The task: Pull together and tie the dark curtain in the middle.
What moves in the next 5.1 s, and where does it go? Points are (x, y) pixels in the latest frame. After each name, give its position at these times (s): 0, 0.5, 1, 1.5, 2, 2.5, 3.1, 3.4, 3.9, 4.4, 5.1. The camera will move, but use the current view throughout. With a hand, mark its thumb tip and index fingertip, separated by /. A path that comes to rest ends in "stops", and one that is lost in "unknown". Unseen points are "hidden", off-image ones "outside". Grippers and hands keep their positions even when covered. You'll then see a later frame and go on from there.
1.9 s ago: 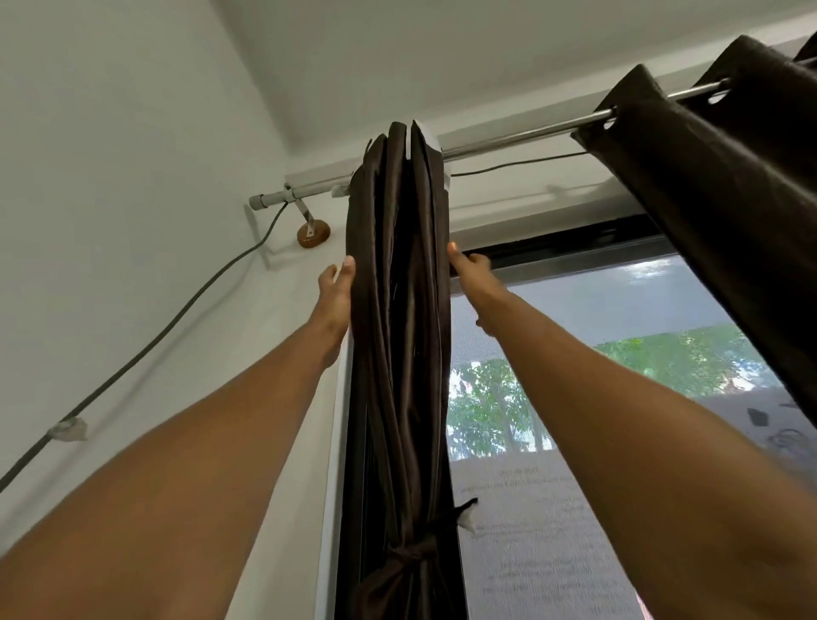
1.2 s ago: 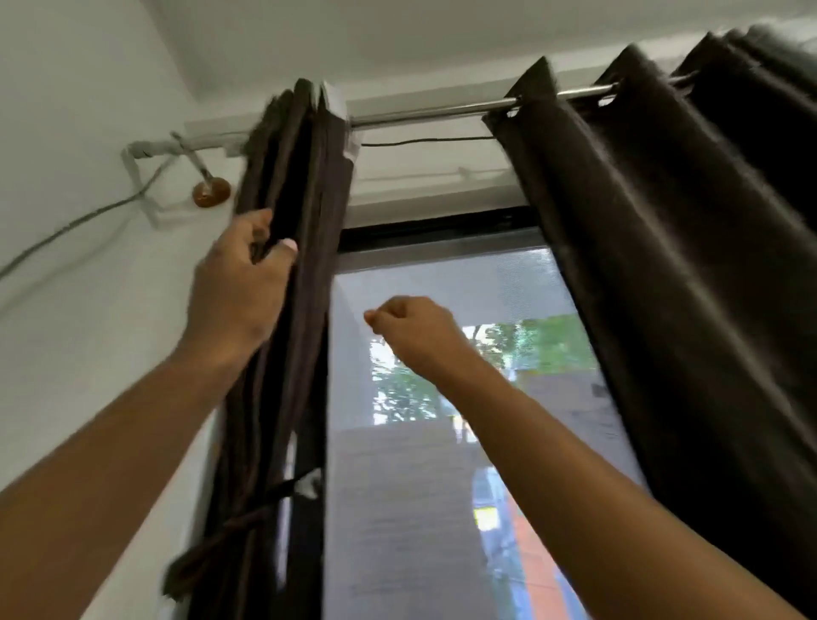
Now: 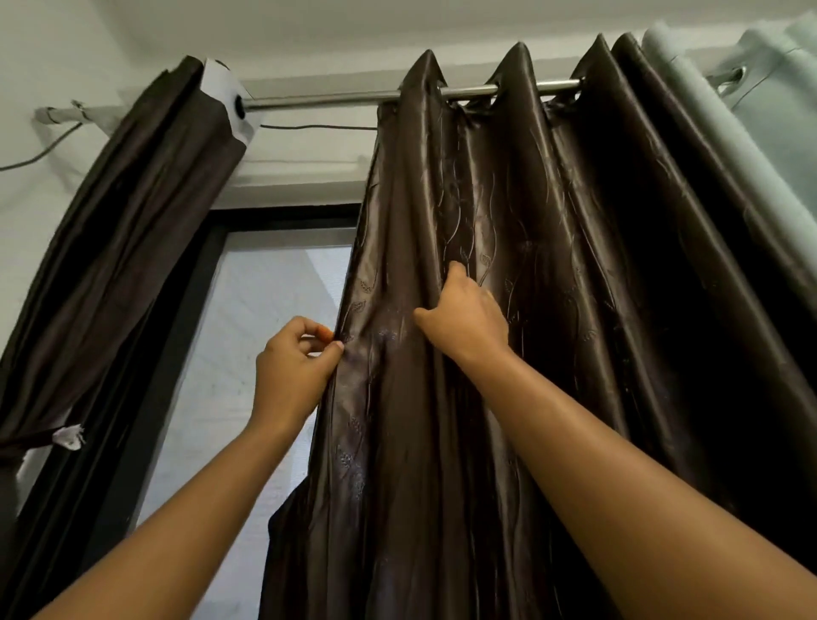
shiny dark brown curtain: (523, 352) (537, 351) (563, 347) (566, 342) (578, 321) (514, 318) (455, 324) (465, 319) (428, 328) (451, 343) (472, 343)
left hand: (338, 344)/(332, 340) (374, 307)/(379, 293) (407, 300)/(399, 309) (415, 302)/(417, 305) (469, 261)/(457, 237) (412, 258)/(414, 231) (411, 241)/(419, 242) (398, 279)/(408, 272) (360, 283)/(357, 276) (380, 244)/(373, 259) (399, 260)/(401, 268)
right hand: (420, 306)/(453, 264) (406, 294)/(407, 295) (395, 348)/(387, 328) (549, 265)/(594, 216) (678, 219)/(747, 183) (588, 227)/(585, 216) (462, 229)/(478, 219) (443, 193)/(453, 171) (412, 242)/(418, 230) (362, 305)/(359, 270) (441, 248)/(437, 245)

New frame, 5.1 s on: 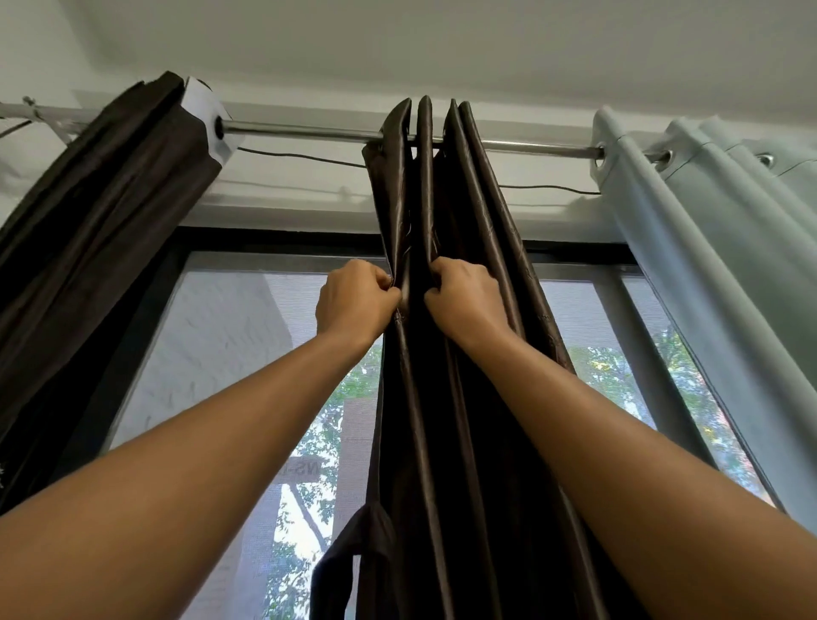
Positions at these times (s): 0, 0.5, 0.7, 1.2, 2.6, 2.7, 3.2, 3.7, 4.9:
shiny dark brown curtain: (453, 377) (462, 377) (469, 377) (469, 376) (459, 371) (462, 369) (465, 363) (467, 374) (474, 379)
left hand: (391, 292)/(393, 300) (425, 264)/(419, 286) (416, 289)/(416, 297) (426, 284)/(425, 298) (446, 294)/(442, 300) (445, 294)/(441, 298) (448, 283)/(437, 292) (452, 288)/(440, 297) (452, 289)/(441, 298)
right hand: (433, 284)/(429, 280) (425, 300)/(413, 281) (431, 316)/(424, 304) (460, 287)/(458, 294) (456, 307)/(442, 286) (454, 305)/(443, 286) (493, 301)/(501, 306) (524, 303)/(512, 313) (496, 276)/(493, 280)

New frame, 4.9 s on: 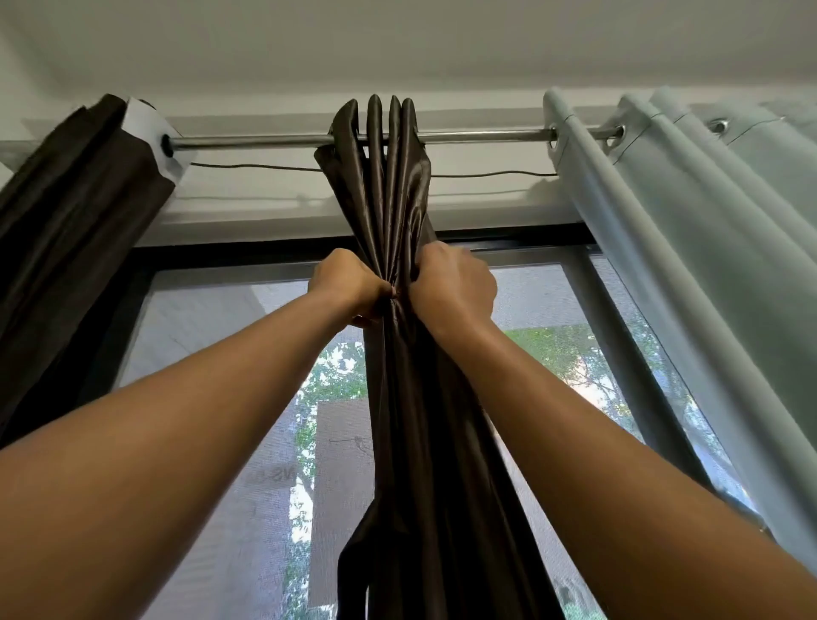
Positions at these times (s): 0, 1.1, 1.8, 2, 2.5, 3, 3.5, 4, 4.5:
shiny dark brown curtain: (419, 377) (412, 378) (426, 373) (419, 377) (399, 375) (398, 373) (415, 382) (408, 397) (415, 408)
left hand: (393, 290)/(384, 299) (403, 281)/(394, 292) (390, 295)/(381, 303) (403, 296)/(392, 301) (400, 299)/(386, 304) (388, 299)/(372, 305) (400, 310)/(378, 314) (398, 341)/(391, 344) (398, 351)/(381, 354)
right hand: (430, 275)/(426, 279) (391, 304)/(387, 296) (453, 314)/(466, 315) (445, 284)/(445, 282) (389, 328)/(377, 327) (411, 341)/(411, 358) (436, 323)/(446, 327) (406, 350)/(398, 346) (458, 342)/(454, 352)

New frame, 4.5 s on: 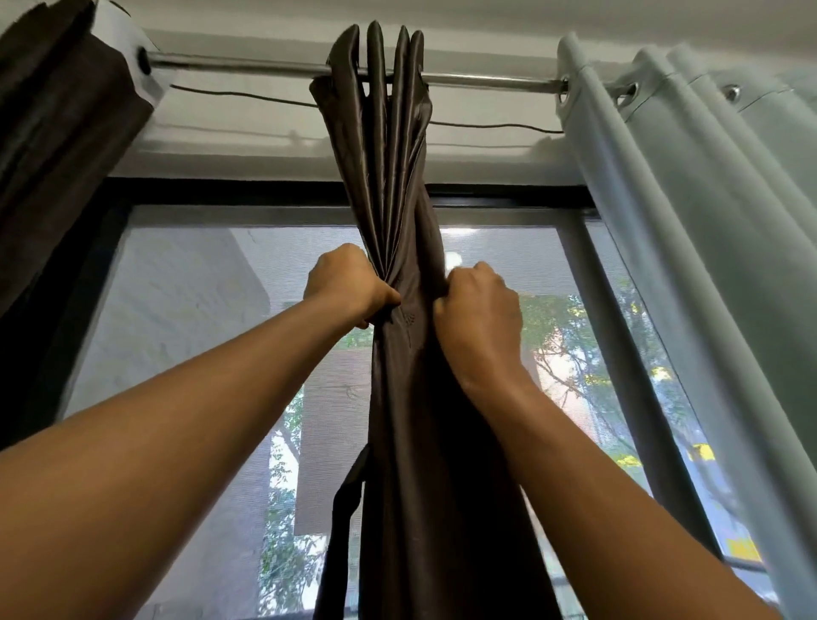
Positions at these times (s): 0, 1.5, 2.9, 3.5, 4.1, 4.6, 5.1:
shiny dark brown curtain: (411, 352) (397, 335) (411, 322) (409, 328) (384, 351) (382, 370) (388, 382)
left hand: (397, 296)/(379, 298) (404, 295)/(389, 302) (411, 277)/(402, 282) (449, 283)/(419, 301) (394, 326)/(382, 331) (401, 375)/(385, 379) (398, 364)/(383, 377)
right hand: (460, 287)/(454, 297) (430, 306)/(427, 307) (435, 292)/(420, 298) (429, 328)/(407, 313) (393, 330)/(376, 335) (366, 402)/(385, 406) (388, 406)/(388, 395)

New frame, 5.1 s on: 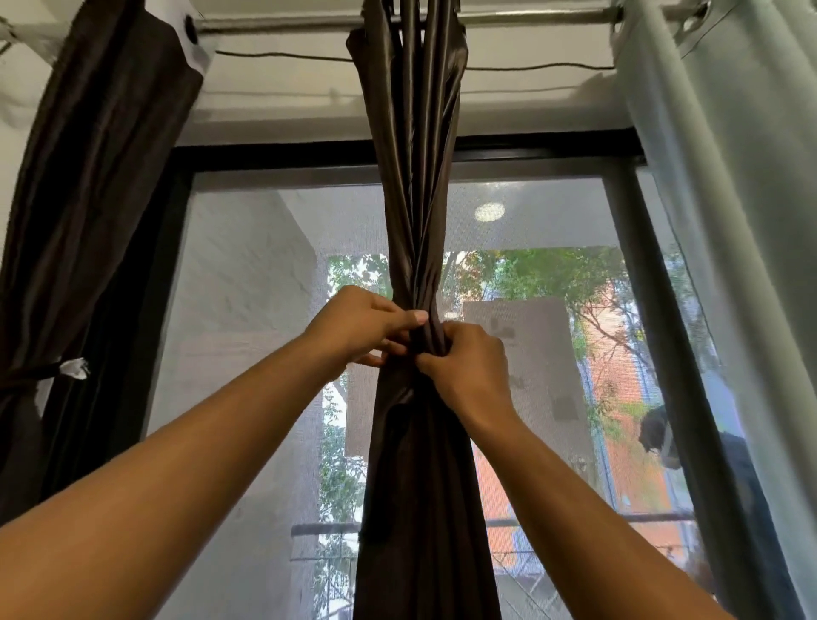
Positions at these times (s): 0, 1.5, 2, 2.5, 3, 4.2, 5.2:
shiny dark brown curtain: (417, 332) (406, 329) (408, 335) (408, 340) (413, 337) (412, 316) (443, 319)
dark brown fabric tie strap: (379, 460) (375, 359) (336, 351) (394, 376) (369, 381) (390, 360) (435, 361)
left hand: (426, 318)/(414, 328) (379, 351)/(381, 335) (294, 328)/(292, 315) (392, 366)/(391, 369) (389, 385)/(388, 387) (434, 341)/(433, 345) (446, 348)/(447, 352)
right hand: (418, 353)/(418, 343) (408, 344)/(410, 337) (413, 351)/(415, 348) (414, 349)/(418, 345) (417, 350)/(421, 340) (383, 379)/(381, 377) (460, 375)/(448, 371)

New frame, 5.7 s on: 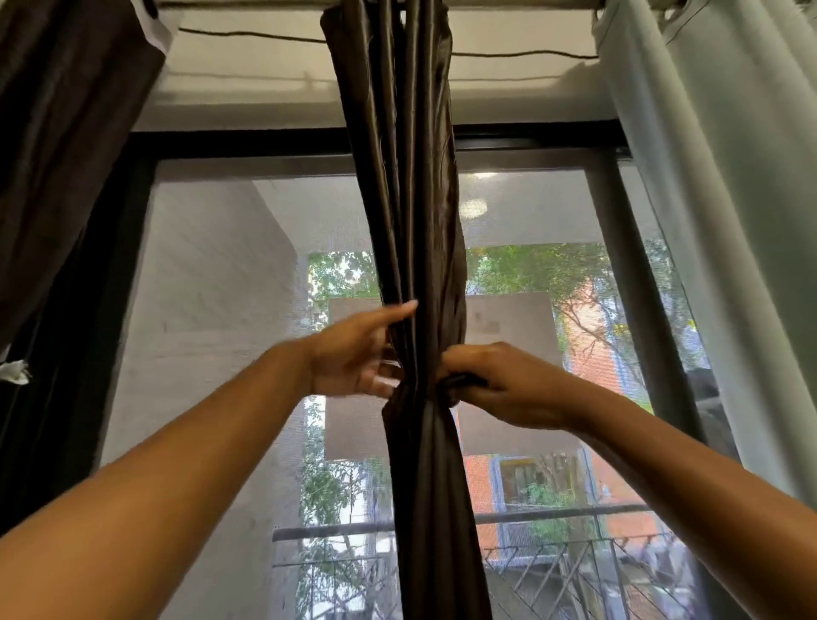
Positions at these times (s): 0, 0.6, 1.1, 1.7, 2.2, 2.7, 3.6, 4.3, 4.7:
shiny dark brown curtain: (428, 332) (432, 343) (422, 313) (455, 300) (430, 298) (430, 283) (442, 277) (445, 289) (456, 308)
dark brown fabric tie strap: (453, 381) (402, 401) (429, 356) (486, 343) (465, 340) (438, 342) (457, 339) (487, 355) (469, 375)
left hand: (422, 315)/(442, 351) (413, 414)/(402, 420) (431, 319)/(439, 347) (511, 363)/(511, 349) (476, 352)/(475, 343) (449, 345)/(454, 334) (467, 339)/(453, 335) (485, 353)/(490, 361) (454, 409)/(436, 424)
right hand: (449, 387)/(435, 390) (454, 389)/(447, 390) (443, 376)/(432, 370) (496, 347)/(501, 341) (482, 349)/(481, 336) (440, 363)/(453, 333) (449, 340)/(457, 313) (467, 338)/(449, 324) (507, 357)/(511, 345)

